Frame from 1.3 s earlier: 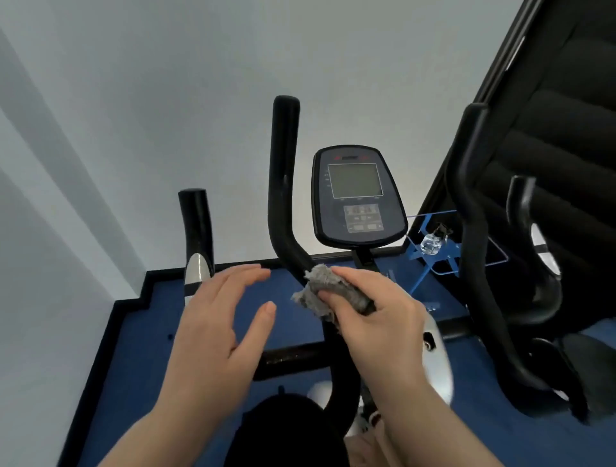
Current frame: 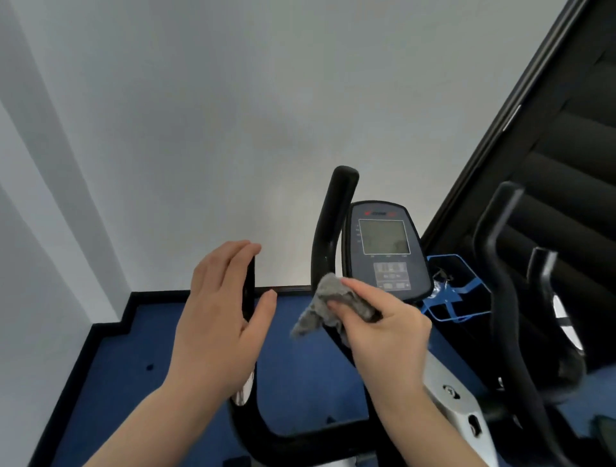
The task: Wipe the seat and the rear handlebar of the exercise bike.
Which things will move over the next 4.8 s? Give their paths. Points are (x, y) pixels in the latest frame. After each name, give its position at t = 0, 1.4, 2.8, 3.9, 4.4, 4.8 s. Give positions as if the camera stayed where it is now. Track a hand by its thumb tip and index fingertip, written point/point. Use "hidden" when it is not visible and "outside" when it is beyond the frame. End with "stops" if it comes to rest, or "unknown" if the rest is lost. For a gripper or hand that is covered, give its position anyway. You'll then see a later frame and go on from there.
gray cleaning cloth: (327, 306) (349, 209) (310, 268) (379, 433) outside (400, 432)
left hand: (270, 289)/(263, 243) (268, 290)/(260, 246) (263, 290)/(259, 244) outside/(364, 382) (351, 466)/(349, 408) outside/(344, 417)
right hand: (332, 302)/(336, 277) (353, 208)/(347, 199) (311, 274)/(300, 259) (383, 455)/(377, 421) outside (419, 446)/(400, 418)

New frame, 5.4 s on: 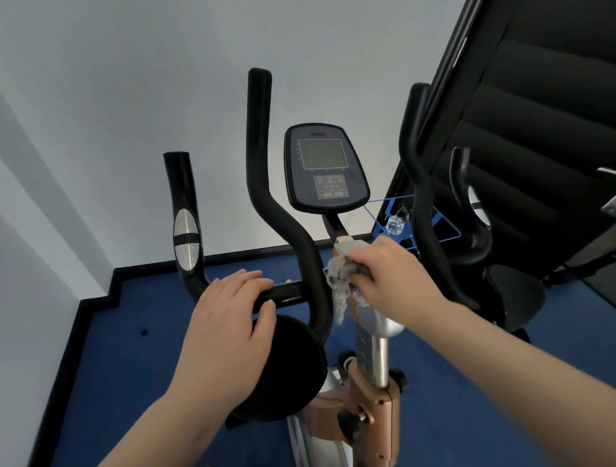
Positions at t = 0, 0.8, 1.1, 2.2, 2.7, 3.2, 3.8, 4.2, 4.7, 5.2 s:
gray cleaning cloth: (343, 275) (219, 304) (237, 307) (185, 225) (159, 154) (164, 146) (185, 187) (176, 179) (173, 206) (207, 293)
left hand: (270, 299)/(277, 276) (240, 334)/(183, 264) (242, 337)/(179, 270) (157, 228)/(175, 198) (128, 163)/(143, 133) (125, 150)/(148, 128) (121, 153)/(160, 144) (117, 163)/(157, 152) (129, 194)/(157, 171) (179, 253)/(201, 226)
right hand: (355, 275)/(351, 280) (218, 302)/(203, 279) (235, 303)/(245, 289) (175, 226)/(178, 243) (159, 155)/(153, 134) (156, 143)/(157, 144) (180, 193)/(185, 215) (163, 171)/(170, 189) (163, 207)/(170, 220) (187, 303)/(209, 293)

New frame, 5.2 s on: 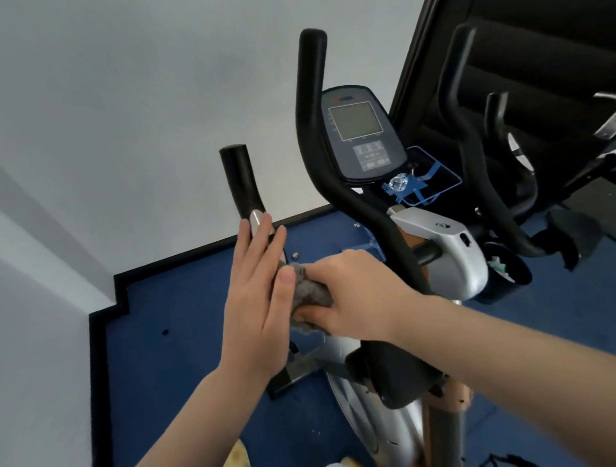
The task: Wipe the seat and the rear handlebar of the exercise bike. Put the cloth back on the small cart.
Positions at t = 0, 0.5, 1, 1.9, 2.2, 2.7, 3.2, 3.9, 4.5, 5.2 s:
gray cleaning cloth: (306, 294) (358, 287) (303, 312) outside hidden hidden hidden hidden outside outside
left hand: (282, 261)/(282, 225) (316, 292)/(293, 243) (293, 337)/(277, 280) outside unknown
right hand: (291, 309)/(306, 293) (376, 291)/(375, 278) (316, 309)/(314, 280) outside unknown

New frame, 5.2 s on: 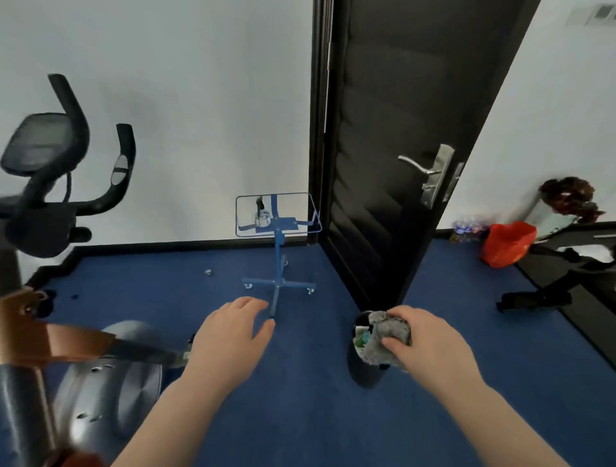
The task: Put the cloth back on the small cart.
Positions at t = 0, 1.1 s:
gray cleaning cloth: (385, 338) (293, 191)
left hand: (272, 315)/(269, 298) (257, 183)/(256, 182)
right hand: (384, 335)/(383, 321) (293, 188)/(292, 184)

